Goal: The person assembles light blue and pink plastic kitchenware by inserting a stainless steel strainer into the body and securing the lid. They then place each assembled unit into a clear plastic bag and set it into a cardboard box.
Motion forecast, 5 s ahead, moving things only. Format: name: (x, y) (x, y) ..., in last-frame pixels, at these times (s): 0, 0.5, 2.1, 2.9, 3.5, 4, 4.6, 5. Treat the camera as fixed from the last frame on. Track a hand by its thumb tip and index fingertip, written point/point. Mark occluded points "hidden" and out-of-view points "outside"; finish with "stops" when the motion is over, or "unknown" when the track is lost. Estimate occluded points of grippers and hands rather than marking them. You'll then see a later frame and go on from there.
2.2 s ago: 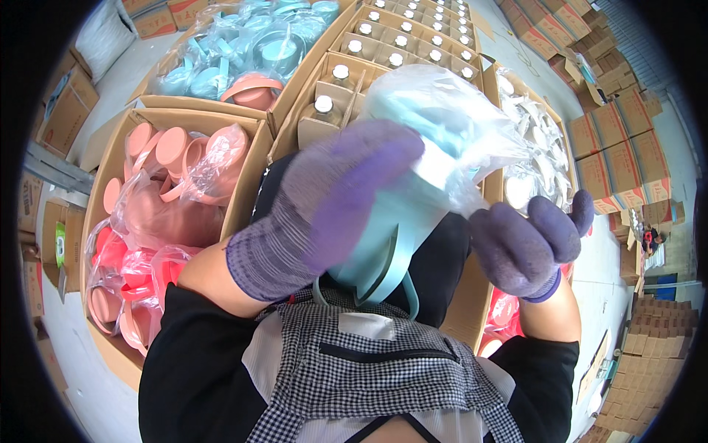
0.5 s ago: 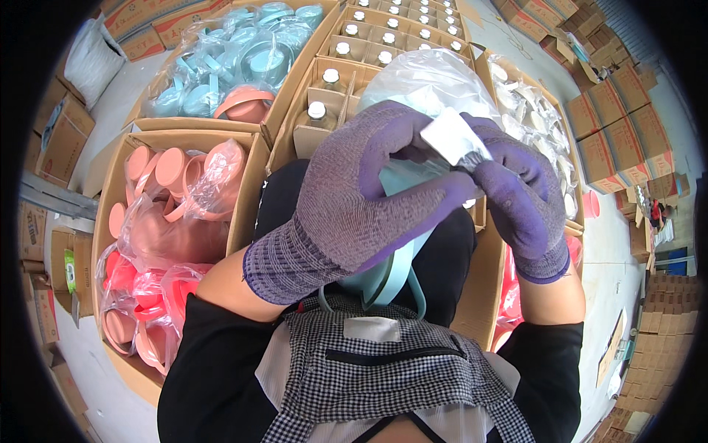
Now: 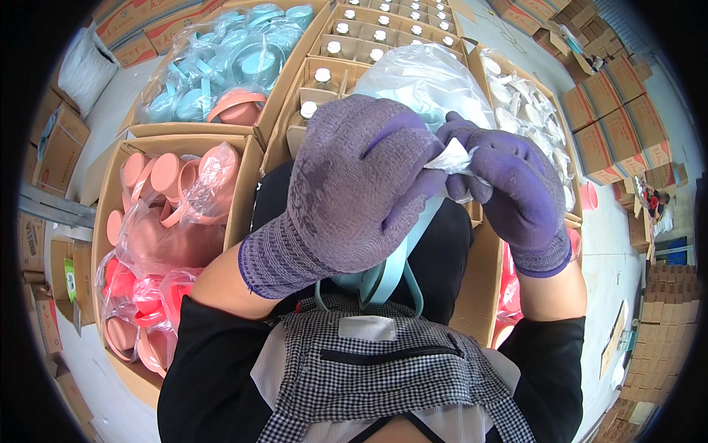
clear plastic bag: (426, 89) (420, 101) (417, 113) (416, 114) (422, 123) (422, 123) (301, 105) (301, 105)
blue and white barcode sticker: (449, 157) (416, 149) (419, 188) (408, 188) (404, 185) (320, 114) (397, 247) (410, 271)
left hand: (425, 182)/(429, 142) (397, 197)/(416, 178) (413, 179)/(407, 176) (394, 173)/(389, 170) (394, 167)/(394, 165) (332, 136)/(336, 105) (388, 266)/(403, 270) (387, 280)/(412, 288)
right hand: (486, 174)/(464, 172) (441, 198)/(447, 151) (430, 206)/(434, 190) (425, 215)/(437, 208) (447, 216)/(455, 176) (445, 238)/(446, 231) (488, 256)/(487, 218) (430, 268)/(420, 254)

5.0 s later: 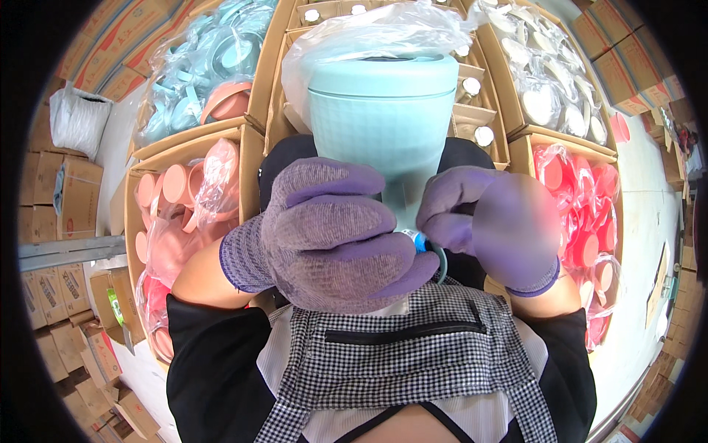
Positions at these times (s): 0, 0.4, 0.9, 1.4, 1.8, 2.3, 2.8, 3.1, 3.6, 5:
light blue round screw-on base lid: (383, 72) (383, 72) (383, 72) (383, 72) (383, 72) (379, 61) (379, 56) (378, 55) (379, 55) (375, 50)
blue and white barcode sticker: (413, 239) (405, 224) (409, 219) (412, 144) (400, 133) (391, 128) (390, 125) (373, 131) (392, 133) (383, 124)
left hand: (391, 251)/(413, 261) (392, 245)/(395, 252) (396, 242)/(388, 212) (375, 161)/(360, 154) (373, 147)/(351, 142) (364, 140)/(348, 112) (377, 122)/(316, 62) (367, 133)/(317, 70) (380, 125)/(310, 65) (374, 133)/(317, 67)
right hand: (435, 232)/(422, 217) (434, 227)/(414, 219) (420, 233)/(412, 211) (418, 170)/(416, 159) (408, 152)/(418, 142) (413, 129)/(448, 88) (407, 118)/(452, 68) (410, 124)/(452, 70) (388, 140)/(444, 72) (383, 127)/(446, 64)

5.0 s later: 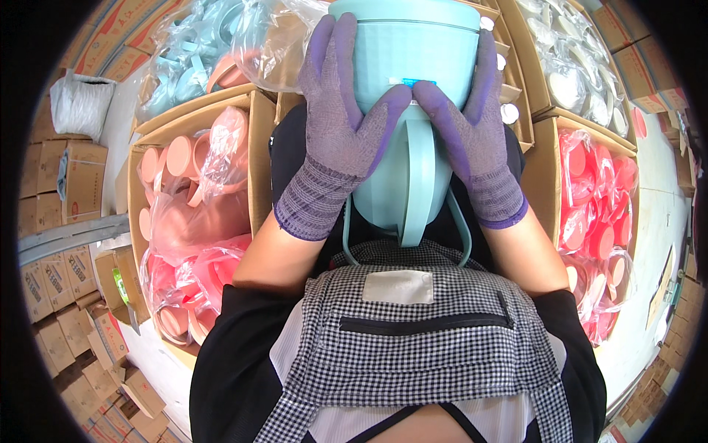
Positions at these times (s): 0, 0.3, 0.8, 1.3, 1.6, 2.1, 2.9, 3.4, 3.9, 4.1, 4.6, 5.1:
light blue thermos body with handle: (407, 124) (407, 123) (403, 123) (410, 153) (410, 167) (420, 144) stops
light blue round screw-on base lid: (407, 10) (405, 10) (407, 9) (409, 59) (412, 73) (439, 75) (465, 0) outside (503, 12) (486, 55) (479, 43) (489, 45)
blue and white barcode sticker: (414, 89) (407, 88) (414, 93) (408, 161) (410, 193) (410, 185) (412, 173) stops
shiny silver thermos liner: hidden hidden hidden hidden hidden hidden (323, 7) (323, 7) (323, 7) (323, 7) outside outside
left hand: (403, 98)/(341, 24) (397, 97)/(343, 27) (350, 75)/(321, 28) (341, 44)/(370, 46) (385, 75)/(388, 66) (373, 44)/(393, 2) (448, 93)/outside (433, 18)/outside (396, 15)/outside (335, 50)/(325, 43) (334, 22)/(321, 18) unknown
right hand: (415, 92)/(482, 33) (425, 86)/(480, 36) (483, 76)/(489, 46) (473, 74)/(469, 63) (471, 94)/(457, 78) (487, 69)/(495, 20) outside outside (488, 29)/(490, 14) (482, 55)/(495, 51) (461, 58)/(468, 40) outside/(390, 0)

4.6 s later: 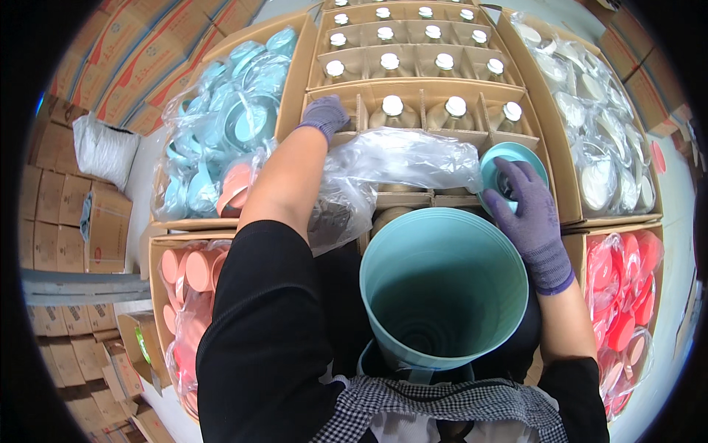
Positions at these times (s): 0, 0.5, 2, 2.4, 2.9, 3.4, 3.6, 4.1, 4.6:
light blue thermos body with handle: (440, 297) (440, 297) (440, 297) (440, 297) (440, 297) (440, 297) (440, 297) (432, 332) (423, 340)
light blue round screw-on base lid: (512, 179) (524, 191) (524, 191) (508, 177) (519, 159) (462, 220) (463, 286) (462, 279) (442, 283)
blue and white barcode sticker: (418, 387) (418, 387) (418, 387) (418, 387) (418, 387) (418, 387) (418, 387) (422, 366) (414, 376)
shiny silver thermos liner: (316, 96) (269, 8) (447, 303) (455, 305) (455, 288) (465, 371) hidden hidden hidden
left hand: (348, 115)/(335, 108) outside (406, 320)/(453, 237) (431, 338)/(452, 257) (456, 310)/(415, 275) (381, 411)/(432, 186) (372, 383)/(443, 283) (443, 379)/(469, 270) (393, 367)/(422, 268)
right hand: (490, 189)/(498, 158) (431, 133)/(406, 117) (519, 351)/(515, 277) (505, 193)/(501, 153) (533, 163)/(532, 133) (593, 221)/(576, 160) (611, 245)/(570, 170) (497, 250)/(464, 233) (494, 255)/(477, 219)

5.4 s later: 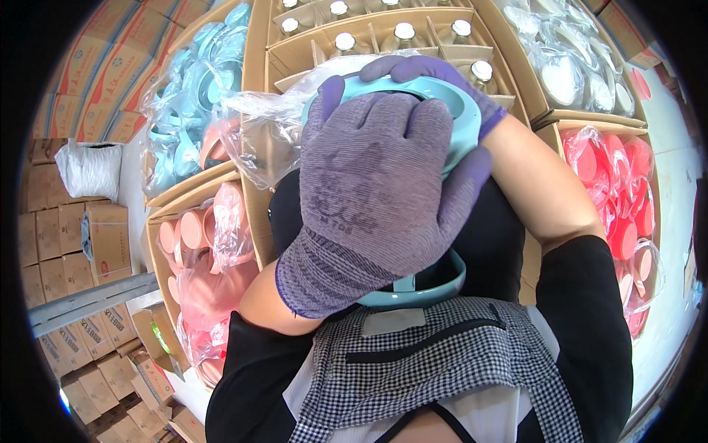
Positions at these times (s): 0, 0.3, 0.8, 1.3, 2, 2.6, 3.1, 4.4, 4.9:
light blue thermos body with handle: (407, 271) (391, 223) (390, 221) (411, 254) (408, 216) (399, 223) (379, 232) (413, 254) (399, 238)
light blue round screw-on base lid: (404, 116) (378, 127) (378, 126) (391, 113) (404, 118) (393, 132) (346, 158) (414, 251) (418, 193)
blue and white barcode sticker: (384, 248) (384, 247) (390, 236) hidden hidden (401, 235) (398, 242) (444, 249) (428, 231)
left hand: (446, 171)/(430, 116) (332, 185)/(351, 90) (332, 176)/(342, 106) (479, 147)/(447, 105) (438, 163)/(415, 72) (351, 142)/(353, 78) (303, 151)/(324, 96) (385, 151)/(442, 139) (291, 107)/(265, 90)
right hand: (410, 96)/(373, 77) (426, 100)/(399, 57) (435, 115)/(412, 99) (394, 91)/(368, 73) (400, 74)/(361, 60) (427, 97)/(385, 49) (416, 228)/(384, 145) (499, 230)/(404, 260) (422, 189)/(448, 160)

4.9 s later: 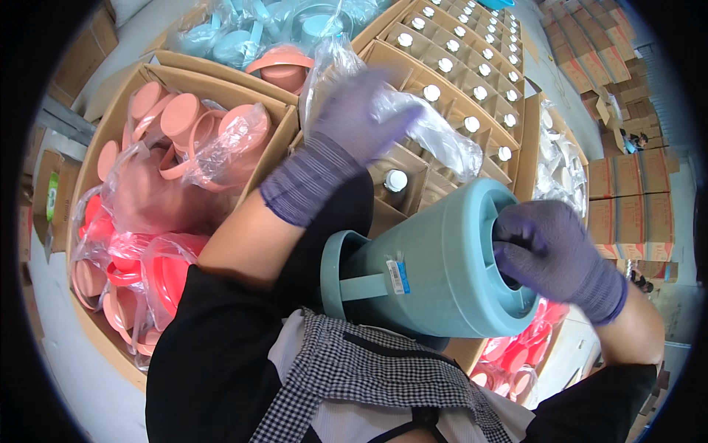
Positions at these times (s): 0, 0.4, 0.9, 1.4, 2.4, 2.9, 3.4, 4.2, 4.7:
light blue thermos body with handle: (412, 271) (407, 273) (407, 273) (390, 278) (350, 399) (138, 402) (98, 334) (73, 254) (175, 243)
light blue round screw-on base lid: (496, 257) (490, 266) (490, 266) (473, 251) hidden hidden hidden hidden hidden
clear plastic bag: (382, 105) (355, 107) (495, 236) (497, 286) outside (168, 435) (115, 363) (79, 270) (178, 234)
blue and white barcode sticker: (398, 276) (381, 284) hidden hidden (472, 243) hidden hidden hidden hidden
left hand: (416, 119)/(398, 83) (331, 94)/(318, 79) (353, 248)/(372, 241) (302, 295)/(338, 252) outside/(240, 195) unknown
right hand: (500, 257)/(513, 250) (380, 102)/(387, 84) (494, 333)/(503, 307) (408, 337)/(409, 317) (449, 407)/(443, 359) outside (216, 157)/(214, 172) (201, 154)/(193, 174) (209, 147)/(206, 172)

